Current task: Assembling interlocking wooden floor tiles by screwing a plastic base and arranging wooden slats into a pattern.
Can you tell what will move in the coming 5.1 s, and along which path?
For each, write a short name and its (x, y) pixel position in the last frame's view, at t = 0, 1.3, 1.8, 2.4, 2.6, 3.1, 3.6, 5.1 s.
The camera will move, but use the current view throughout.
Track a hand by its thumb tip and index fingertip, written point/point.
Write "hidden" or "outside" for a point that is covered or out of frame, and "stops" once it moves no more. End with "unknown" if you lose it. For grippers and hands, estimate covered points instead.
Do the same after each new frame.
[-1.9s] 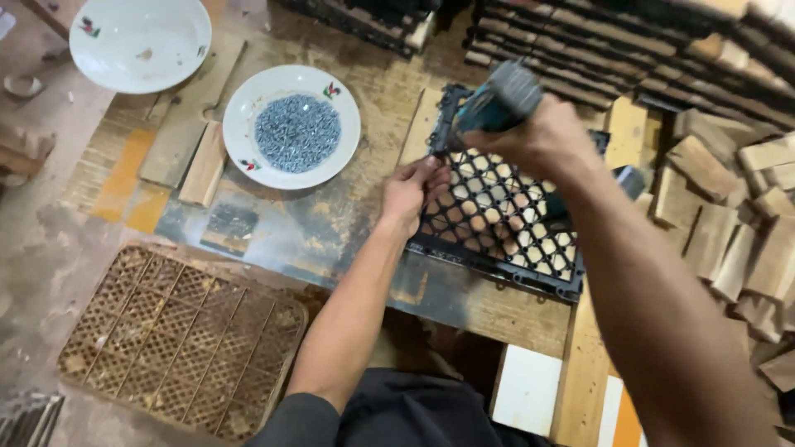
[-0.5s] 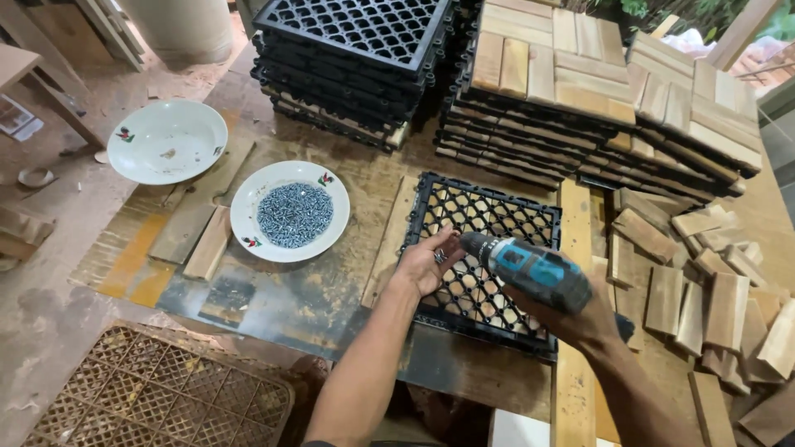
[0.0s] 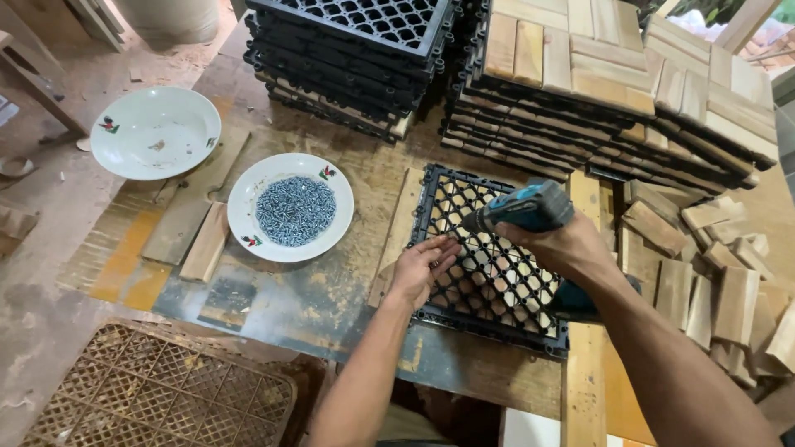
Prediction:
teal cordless drill: (534, 216) (593, 280) (605, 291) (587, 207) (572, 201) (565, 201) (555, 188) (636, 308)
left hand: (440, 255)/(446, 234) (456, 220)/(461, 231) (488, 238)/(491, 245) (476, 250)/(453, 217) (477, 250)/(451, 211) (480, 252)/(448, 214) (486, 257)/(450, 214) (499, 226)/(499, 238)
right hand: (484, 225)/(518, 234) (550, 283)/(570, 335) (568, 302)/(571, 280) (547, 217)/(573, 242) (529, 213)/(563, 239) (529, 215)/(556, 231) (531, 210)/(541, 204) (590, 299)/(600, 347)

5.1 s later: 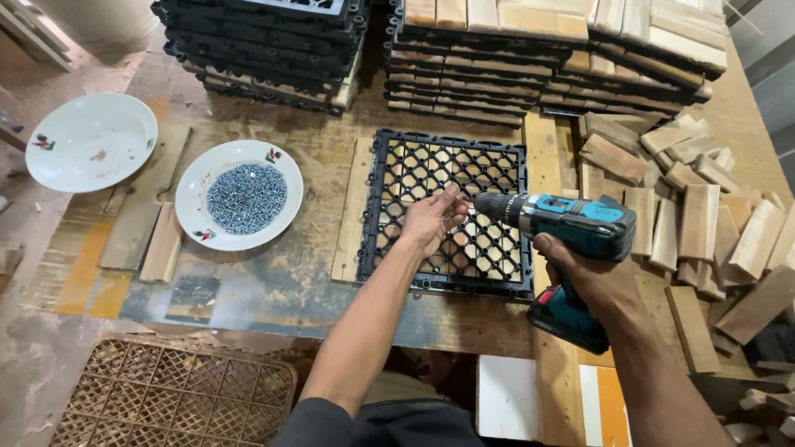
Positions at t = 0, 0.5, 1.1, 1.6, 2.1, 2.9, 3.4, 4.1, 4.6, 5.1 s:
teal cordless drill: (576, 238) (571, 231) (549, 171) (538, 148) (540, 200) (561, 254) (571, 145) (512, 113) (517, 107) (534, 170)
left hand: (452, 183)/(457, 195) (462, 191)/(469, 207) (455, 220)/(461, 208) (455, 203)/(458, 205) (448, 186)/(449, 198) (466, 191)/(470, 207) (454, 206)/(455, 222) (455, 188)/(440, 184) (459, 210)/(416, 153) (429, 192)/(429, 174)
right hand: (533, 238)/(548, 283) (543, 207)/(561, 239) (520, 187)/(548, 209) (502, 174)/(534, 179) (512, 235)/(534, 201) (534, 257)/(540, 245) (529, 157)/(546, 158) (482, 146)/(513, 139) (499, 136)/(514, 136) (483, 190)/(516, 178)

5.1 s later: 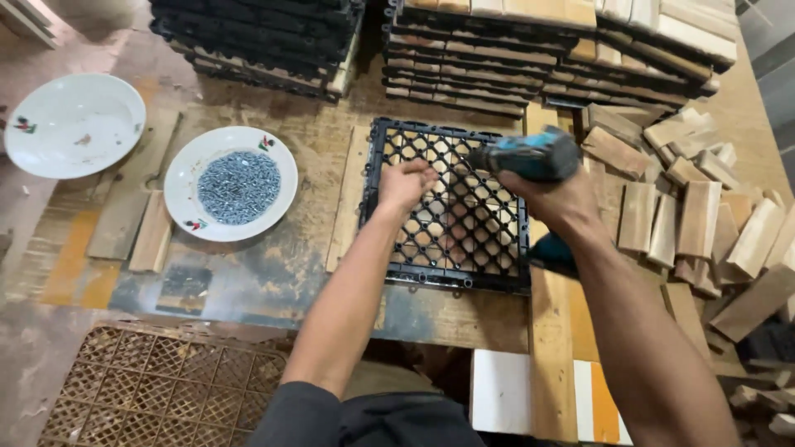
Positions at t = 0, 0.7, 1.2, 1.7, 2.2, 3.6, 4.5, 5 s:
teal cordless drill: (534, 163) (591, 248) (585, 256) (608, 247) (593, 208) (572, 225) (578, 270) (561, 200)
left hand: (425, 182)/(426, 164) (458, 187)/(465, 187) (466, 180)/(469, 197) (474, 202)/(469, 217) (424, 188)/(425, 191) (435, 192)/(436, 186) (462, 214)/(471, 235) (453, 228)/(416, 178)
right hand: (481, 183)/(515, 170) (543, 244)/(556, 284) (541, 256)/(554, 286) (570, 255)/(583, 219) (561, 225)/(580, 213) (542, 241)/(573, 199) (554, 292)/(555, 263) (527, 219)/(554, 230)

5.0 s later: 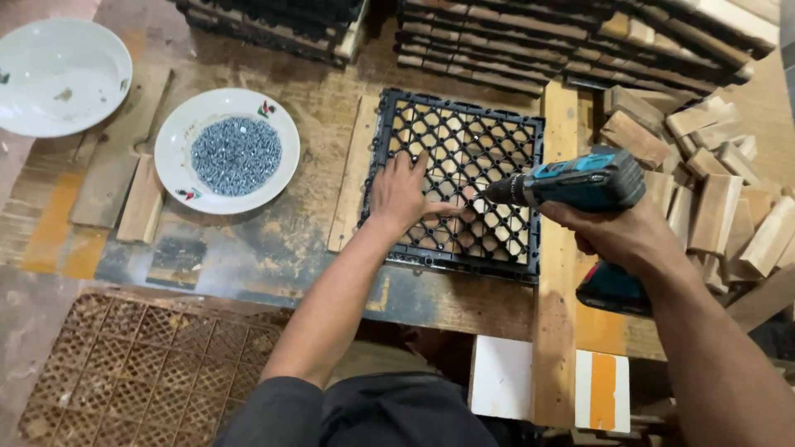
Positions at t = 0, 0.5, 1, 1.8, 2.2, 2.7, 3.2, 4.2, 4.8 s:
teal cordless drill: (586, 189) (550, 182) (535, 169) (568, 211) (562, 241) (557, 236) (540, 244) (496, 137) (476, 149)
left hand: (462, 211)/(424, 156) (460, 211)/(427, 150) (458, 209)/(425, 151) (403, 164)/(401, 159) (422, 172)/(421, 164) (423, 165)/(427, 163) (429, 171)/(435, 182) (404, 170)/(405, 162) (410, 167)/(406, 160)
right hand: (548, 208)/(574, 220) (522, 211)/(537, 186) (512, 208)/(517, 167) (538, 233)/(570, 237) (520, 250)/(541, 288) (506, 244)/(530, 276) (503, 246)/(527, 271) (459, 177)/(492, 172) (432, 194)/(460, 156)

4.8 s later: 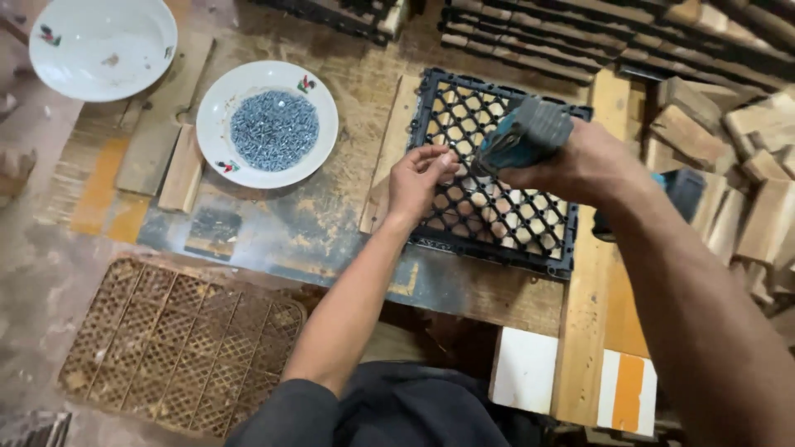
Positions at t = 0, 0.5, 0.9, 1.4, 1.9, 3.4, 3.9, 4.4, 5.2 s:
teal cordless drill: (529, 140) outside outside (707, 364) (603, 256) (736, 309) (705, 315) (775, 342) (775, 342)
wooden slat tile with black plastic grid base: (497, 169) (497, 169) (497, 169) (497, 169) (497, 169) (497, 169) (497, 169) (497, 169) (507, 153)
left hand: (450, 155)/(446, 147) (453, 144)/(457, 154) (472, 148)/(480, 165) (471, 155)/(493, 181) (494, 240)/(456, 156) (480, 255)/(461, 173) (424, 260)/(457, 197) (413, 255)/(436, 188) (424, 211)/(435, 159)
right hand: (479, 185)/(509, 146) (558, 232)/(565, 271) (554, 257)/(559, 269) (567, 255)/(582, 238) (568, 253)/(579, 208) (610, 291)/(636, 249) (639, 317)/(634, 262) (561, 290)/(570, 233) (597, 257)/(569, 206)

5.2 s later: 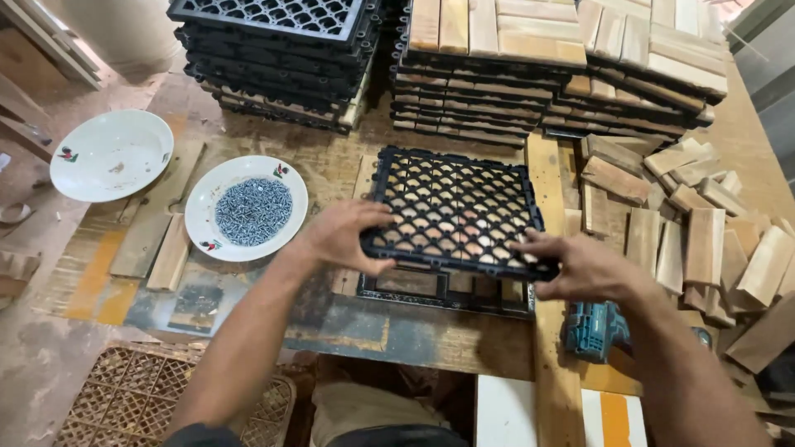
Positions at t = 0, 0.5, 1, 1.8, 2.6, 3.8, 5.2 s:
wooden slat tile with black plastic grid base: (455, 211) (490, 127) (487, 130) (495, 76) (486, 111) (485, 119) (506, 15)
left hand: (387, 268)/(392, 222) (401, 76)/(367, 50) (419, 131)/(385, 114) (368, 74)/(362, 63) (399, 157)/(392, 140) (392, 168)/(381, 157) (416, 55)/(395, 45)
right hand: (539, 293)/(511, 250) (602, 104)/(630, 88) (525, 154)/(531, 144) (615, 122)/(608, 95) (538, 198)/(555, 173) (529, 200)/(555, 188) (611, 81)/(606, 84)

